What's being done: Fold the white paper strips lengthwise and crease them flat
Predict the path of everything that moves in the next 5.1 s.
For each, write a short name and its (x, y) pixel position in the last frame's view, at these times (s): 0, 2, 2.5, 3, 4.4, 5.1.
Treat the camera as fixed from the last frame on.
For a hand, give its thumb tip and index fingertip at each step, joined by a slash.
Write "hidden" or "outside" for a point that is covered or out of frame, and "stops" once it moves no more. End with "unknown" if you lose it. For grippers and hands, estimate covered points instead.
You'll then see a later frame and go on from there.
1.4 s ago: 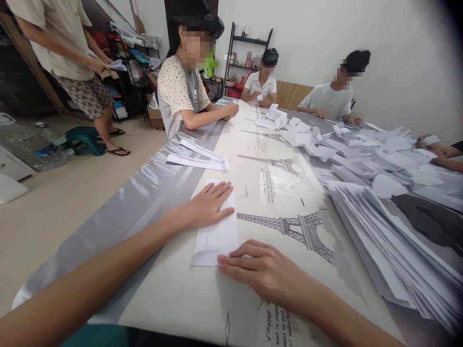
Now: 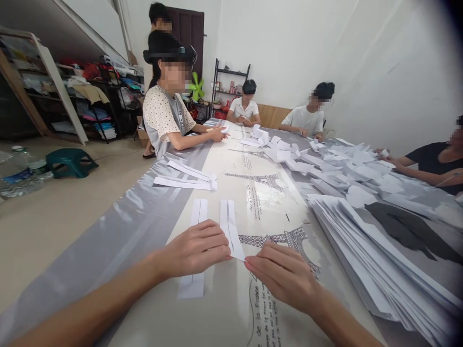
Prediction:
white folded paper strip: (231, 228) (176, 194) (176, 186) stops
white paper strip: hidden hidden (349, 227) (350, 231) (233, 244) (240, 261)
left hand: (229, 255)/(225, 260) (147, 197)/(161, 182) (173, 206)/(185, 196) (186, 200)/(191, 192) (229, 224)/(222, 240) (240, 251)/(238, 261)
right hand: (254, 262)/(250, 272) (352, 205)/(358, 195) (348, 223)/(343, 221) (348, 211)/(341, 212) (265, 249)/(247, 230) (253, 239)/(235, 238)

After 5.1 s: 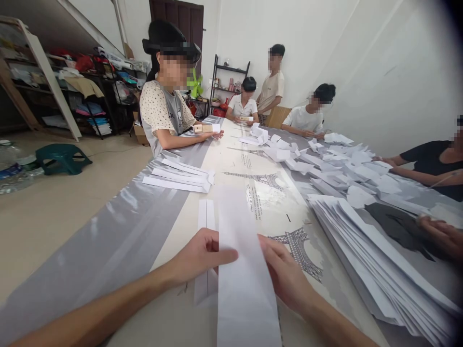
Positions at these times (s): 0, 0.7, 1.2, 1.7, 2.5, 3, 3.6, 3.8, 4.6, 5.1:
white paper strip: (242, 265) (236, 249) (231, 255) (233, 249) (234, 235) (239, 273) (267, 283) (272, 284) (269, 278) (262, 273)
left hand: (242, 255)/(240, 265) (231, 229)/(233, 252) (222, 216)/(225, 221) (202, 197)/(203, 204) (211, 232)/(209, 230) (242, 266)/(225, 279) (232, 243)/(231, 252) (231, 251)/(234, 244) (238, 265)/(233, 252) (225, 243)/(222, 247)
right hand: (257, 242)/(237, 240) (240, 245)/(226, 249) (234, 256)/(248, 277) (250, 253)/(268, 270) (282, 215)/(278, 221) (274, 217)/(269, 223) (251, 244)/(243, 224) (250, 251)/(241, 224) (249, 257)/(237, 241) (245, 275)/(228, 252)

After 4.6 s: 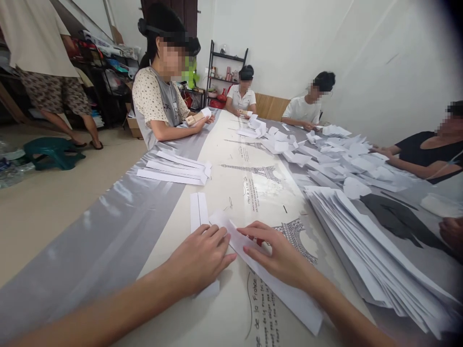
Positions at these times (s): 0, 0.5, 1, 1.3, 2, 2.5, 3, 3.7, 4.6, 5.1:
white folded paper strip with curled end: (203, 241) (203, 241) (203, 241) (198, 231) (196, 231) (195, 232) (193, 238) (182, 255) stops
white paper strip: (264, 267) (258, 263) (259, 263) (248, 262) (244, 257) (240, 253) (245, 255) (242, 248) (238, 242) (236, 241)
left hand: (234, 255)/(229, 243) (221, 234)/(218, 239) (218, 237)/(221, 236) (217, 229)/(212, 228) (218, 228)/(211, 218) (217, 227)/(210, 220) (220, 235)/(230, 227) (216, 231)/(210, 233) (213, 238)/(206, 243) (213, 227)/(208, 234)
right hand: (245, 247)/(233, 232) (241, 265)/(224, 244) (246, 264)/(231, 249) (238, 269)/(225, 240) (247, 269)/(236, 267) (267, 300)/(268, 286) (281, 280)/(276, 270) (265, 257)/(266, 262) (267, 250)/(263, 257) (263, 241)/(264, 249)

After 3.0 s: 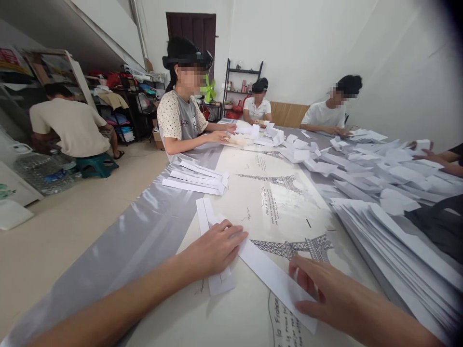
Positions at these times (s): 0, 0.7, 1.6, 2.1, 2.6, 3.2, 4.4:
white folded paper strip with curled end: (213, 246) (203, 262) stops
white paper strip: (265, 269) (262, 261) (258, 255) (255, 253) (249, 251) (253, 250) (248, 233)
left hand: (239, 246)/(249, 238) (235, 240)/(229, 242) (232, 248)/(225, 252) (231, 237)/(226, 243) (232, 239)/(234, 245) (238, 247)/(240, 252) (209, 213)/(208, 216)
right hand: (307, 302)/(300, 290) (288, 274)/(289, 279) (289, 266)/(285, 273) (285, 255)/(286, 265) (280, 260)/(263, 261) (268, 255)/(261, 258) (292, 246)/(299, 263)

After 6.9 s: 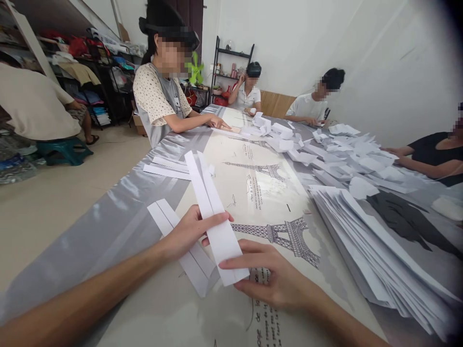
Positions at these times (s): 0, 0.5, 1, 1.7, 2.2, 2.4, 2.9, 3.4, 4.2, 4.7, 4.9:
white paper strip: (216, 220) (217, 204) (224, 197) (241, 197) (240, 207) (242, 213) (254, 235) (250, 234) (247, 194) (223, 203) (217, 197)
left hand: (230, 215)/(232, 224) (238, 228)/(229, 252) (242, 241)/(241, 237) (238, 235)/(227, 257) (242, 247)/(226, 261) (238, 253)/(221, 263) (233, 285)/(225, 286) (222, 259)/(201, 258) (240, 233)/(236, 244) (234, 249)/(228, 257) (237, 247)/(233, 257)
right hand: (239, 286)/(221, 264) (238, 257)/(235, 263) (243, 234)/(245, 247) (242, 240)/(247, 252) (240, 244)/(244, 259) (241, 239)/(246, 251) (262, 218)/(263, 235) (296, 198)/(299, 218) (243, 228)/(246, 233) (241, 239)/(236, 248) (244, 232)/(234, 236)

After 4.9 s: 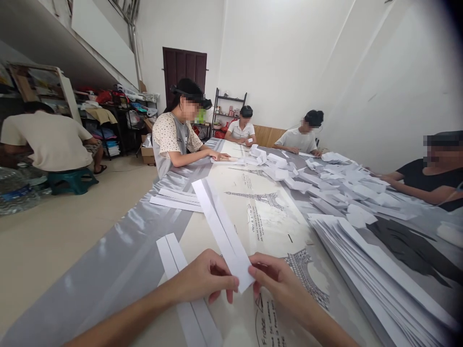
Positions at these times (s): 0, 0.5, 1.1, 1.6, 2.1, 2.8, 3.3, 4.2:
white folded paper strip with curled end: (184, 292) (184, 292) (184, 292) (184, 292) (184, 292) (184, 292) (193, 297) (194, 303)
white paper strip: (223, 233) (221, 247) (166, 211) (186, 208) stops
white paper sheet: hidden hidden hidden hidden (369, 268) (367, 267) (327, 261) (242, 248)
left hand: (242, 284)/(238, 296) (224, 258)/(237, 253) (169, 216)/(175, 213) (185, 218)/(185, 210) (182, 217)/(182, 215) (193, 219)/(192, 207) (216, 245)/(215, 228) (223, 234)/(214, 253)
right hand: (248, 267)/(238, 271) (258, 256)/(250, 255) (264, 251)/(258, 260) (334, 230)/(333, 220) (347, 249)/(346, 247) (345, 252)/(352, 257) unknown

